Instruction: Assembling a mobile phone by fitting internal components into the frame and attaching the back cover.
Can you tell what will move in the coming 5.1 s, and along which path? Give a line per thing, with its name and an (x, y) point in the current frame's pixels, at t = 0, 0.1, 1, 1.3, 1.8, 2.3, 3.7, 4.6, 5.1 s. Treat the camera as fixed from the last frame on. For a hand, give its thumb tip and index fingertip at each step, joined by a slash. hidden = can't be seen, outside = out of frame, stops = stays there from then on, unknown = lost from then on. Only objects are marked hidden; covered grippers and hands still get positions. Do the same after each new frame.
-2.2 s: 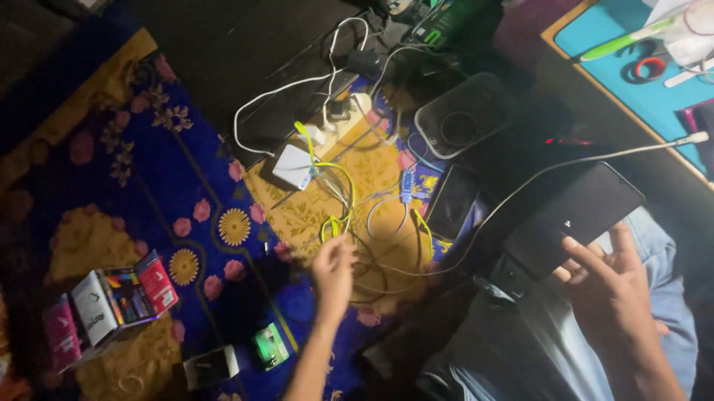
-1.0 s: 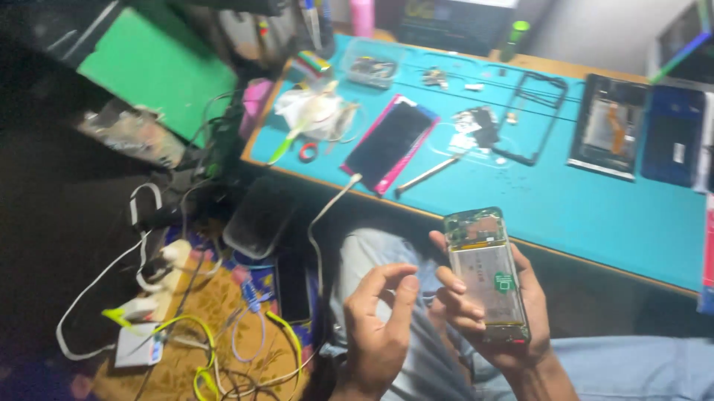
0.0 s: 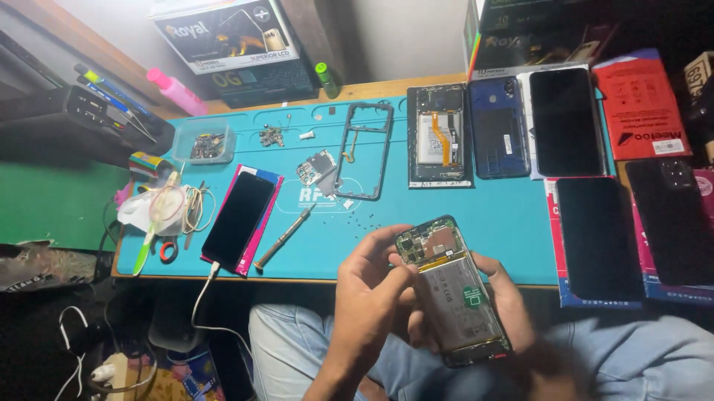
opened smartphone with exposed battery: (453, 291) (457, 289) (459, 285) (466, 282) (465, 212) (455, 222) (446, 231) (461, 229) (479, 225)
small black motherboard cover plate with flap: (318, 170) (318, 170) (318, 170) (318, 170) (318, 170) (317, 170) (352, 188) (406, 204) (424, 222)
left hand: (410, 269)/(415, 230) (424, 261)/(422, 229) (439, 269)/(433, 242) (442, 269)/(439, 244) (325, 195)/(325, 179) (309, 164)/(305, 149) (332, 177)/(342, 173) (380, 206)/(386, 202) (402, 217)/(405, 216)
right hand: (471, 251)/(392, 258) (474, 252)/(403, 257) (487, 258)/(483, 245) (478, 246)/(463, 236) (476, 207)/(474, 164) (467, 217)/(469, 176) (458, 224)/(488, 157) (476, 220)/(497, 157) (498, 212)/(499, 177)

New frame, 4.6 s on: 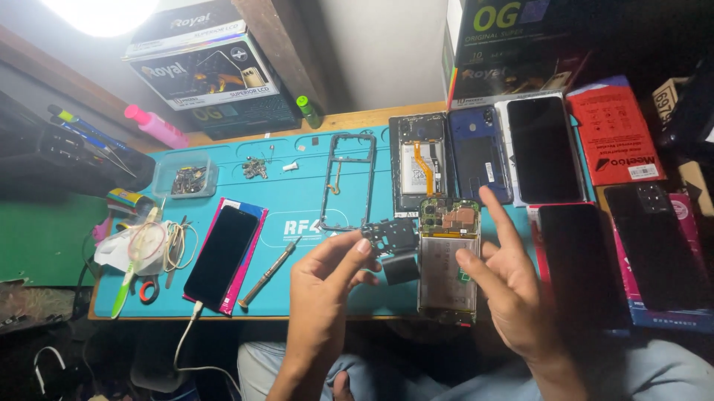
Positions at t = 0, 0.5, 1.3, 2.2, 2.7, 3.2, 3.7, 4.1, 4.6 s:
opened smartphone with exposed battery: (450, 262) (467, 255) (490, 240) (487, 252) (485, 254) (487, 257) stops
dark hollow phone midframe: (349, 182) (349, 182) (349, 182) (512, 249) (499, 252) (509, 253) (509, 255) (506, 257) (508, 261)
small black motherboard cover plate with flap: (392, 245) (410, 261) (423, 254) stops
left hand: (367, 242)/(373, 236) (390, 251)/(394, 249) (366, 212)/(321, 179) (504, 302)/(470, 246) (489, 308)/(458, 251) (494, 310)/(463, 256) (497, 312)/(462, 256) (491, 313)/(462, 260) (495, 319)/(464, 266)
right hand: (464, 254)/(481, 188) (486, 243)/(485, 206) (510, 234)/(519, 195) (501, 229)/(477, 215) (503, 234)/(506, 219) (496, 234)/(490, 224) (498, 235)/(475, 210) stops

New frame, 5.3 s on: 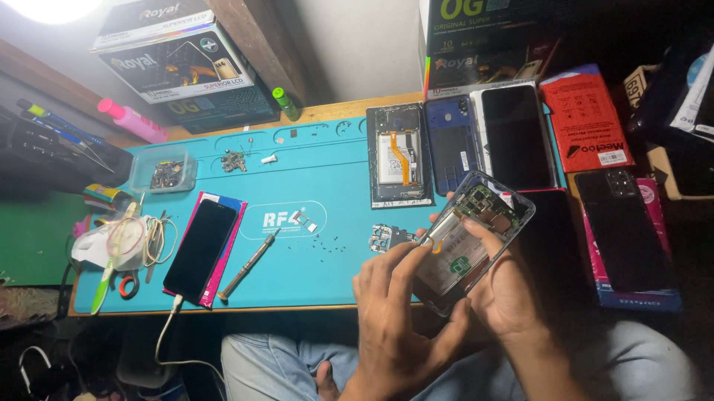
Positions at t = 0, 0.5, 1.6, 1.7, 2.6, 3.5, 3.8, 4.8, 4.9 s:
dark hollow phone midframe: (470, 244) (479, 248) (490, 248) (491, 249) (485, 251) (473, 240) (486, 246) (464, 240) (464, 240)
left hand: (460, 299)/(427, 248) (469, 305)/(433, 254) (473, 308)/(445, 258) (472, 308)/(442, 259) (471, 309)/(436, 257) (464, 298)/(426, 250) (472, 307)/(434, 256) (456, 298)/(417, 249) (455, 298)/(418, 252)
right hand: (465, 222)/(450, 199) (466, 220)/(455, 202) (477, 221)/(462, 205) (478, 221)/(462, 207) (473, 222)/(461, 208) (470, 222)/(442, 209) (465, 221)/(455, 215) (464, 226)/(447, 203) (462, 224)/(445, 202)

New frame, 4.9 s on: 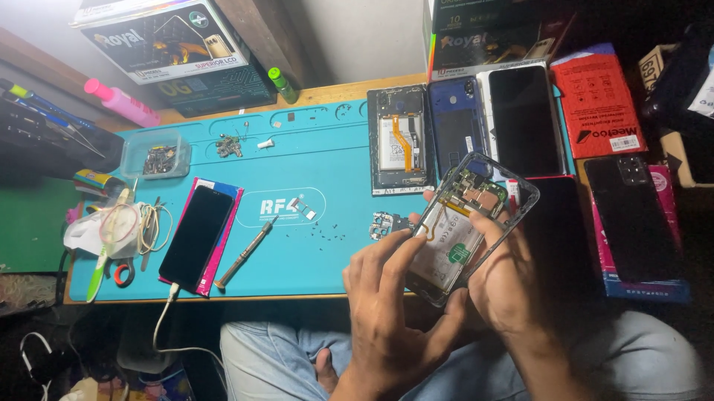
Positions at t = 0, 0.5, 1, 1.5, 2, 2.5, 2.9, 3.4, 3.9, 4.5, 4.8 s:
opened smartphone with exposed battery: (455, 236) (448, 237) (449, 237) (446, 221) (455, 225) (455, 224) (489, 213) (478, 221) (452, 235) (435, 248) (434, 247)
dark hollow phone midframe: (470, 229) (467, 229) (468, 230) (450, 220) (457, 220) (456, 220) (491, 211) (479, 219) (452, 233) (435, 248) (434, 247)
small black motherboard cover plate with flap: (388, 225) (388, 225) (388, 225) (388, 225) (388, 225) (388, 225) (388, 225) (391, 235) (348, 181) (423, 208) (421, 208)
left hand: (459, 290)/(421, 241) (457, 289)/(419, 240) (459, 290)/(422, 241) (456, 281)/(405, 233) (480, 282)/(417, 235) (478, 285)/(418, 242) (373, 247)/(366, 222) (378, 241)/(371, 221) (326, 188)/(320, 175) (399, 200)/(400, 188) (400, 198)/(400, 192)
right hand: (467, 213)/(449, 189) (470, 215)/(438, 193) (467, 215)/(432, 198) (483, 194)/(414, 195) (502, 200)/(427, 190) (505, 198)/(434, 196) (547, 189)/(453, 171) (530, 189)/(436, 182) (500, 198)/(410, 208) (474, 207)/(398, 241) (471, 206)/(396, 242)

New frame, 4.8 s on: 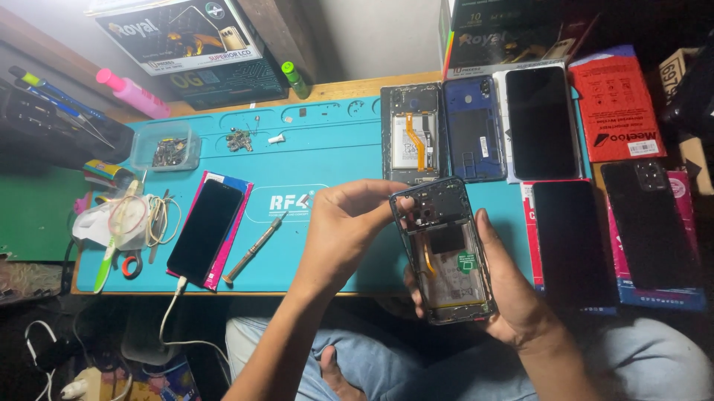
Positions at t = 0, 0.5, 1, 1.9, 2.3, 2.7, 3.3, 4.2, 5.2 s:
opened smartphone with exposed battery: (443, 251) (444, 254) (457, 242) (481, 227) (478, 230) (477, 227) (412, 248) (370, 228) (376, 249)
dark hollow phone midframe: (443, 251) (444, 254) (457, 242) (481, 227) (478, 230) (477, 227) (412, 248) (370, 228) (376, 249)
small black motherboard cover plate with flap: (434, 212) (434, 211) (454, 196) (511, 192) (506, 195) (505, 190) (390, 220) (330, 206) (340, 218)
left hand: (410, 199)/(409, 193) (417, 204)/(414, 185) (398, 197)/(393, 176) (484, 301)/(450, 239) (482, 303)/(450, 241) (459, 288)/(416, 236) (374, 284)/(384, 285) (358, 291)/(375, 291) (304, 244)/(331, 226)
right hand: (482, 210)/(403, 243) (486, 211)/(405, 248) (500, 206)/(417, 232) (543, 206)/(447, 189) (546, 206)/(449, 185) (536, 201)/(453, 180) (454, 204)/(407, 203) (400, 192)/(370, 181) (400, 208)/(374, 196)

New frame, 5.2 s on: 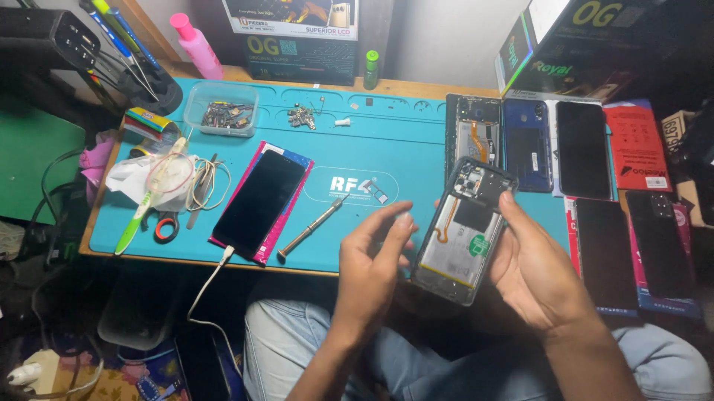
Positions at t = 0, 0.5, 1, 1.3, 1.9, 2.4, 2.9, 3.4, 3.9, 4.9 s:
opened smartphone with exposed battery: (463, 232) (451, 254) (450, 255) (448, 264) (482, 220) (492, 230) (476, 223) (481, 222) (483, 216) (474, 228)
dark hollow phone midframe: (463, 232) (451, 254) (450, 255) (448, 264) (482, 220) (493, 222) (477, 218) (481, 220) (483, 216) (474, 223)
small black motherboard cover plate with flap: (480, 190) (457, 210) (456, 209) (448, 217) (502, 184) hidden hidden hidden hidden hidden
left hand: (407, 217)/(419, 206) (440, 174)/(448, 199) (433, 173)/(440, 206) (454, 180)/(456, 202) (495, 270)/(480, 194) (452, 221)/(463, 206) (453, 210)/(454, 202) (469, 211)/(472, 203) (488, 211)/(479, 177) (476, 207)/(479, 198)
right hand: (503, 195)/(463, 184) (478, 211)/(446, 205) (475, 210)/(441, 207) (467, 217)/(433, 217) (520, 191)/(479, 181) (502, 226)/(504, 190) (489, 229)/(497, 212) (485, 232)/(493, 210) (482, 236)/(494, 214) (474, 242)/(470, 224)

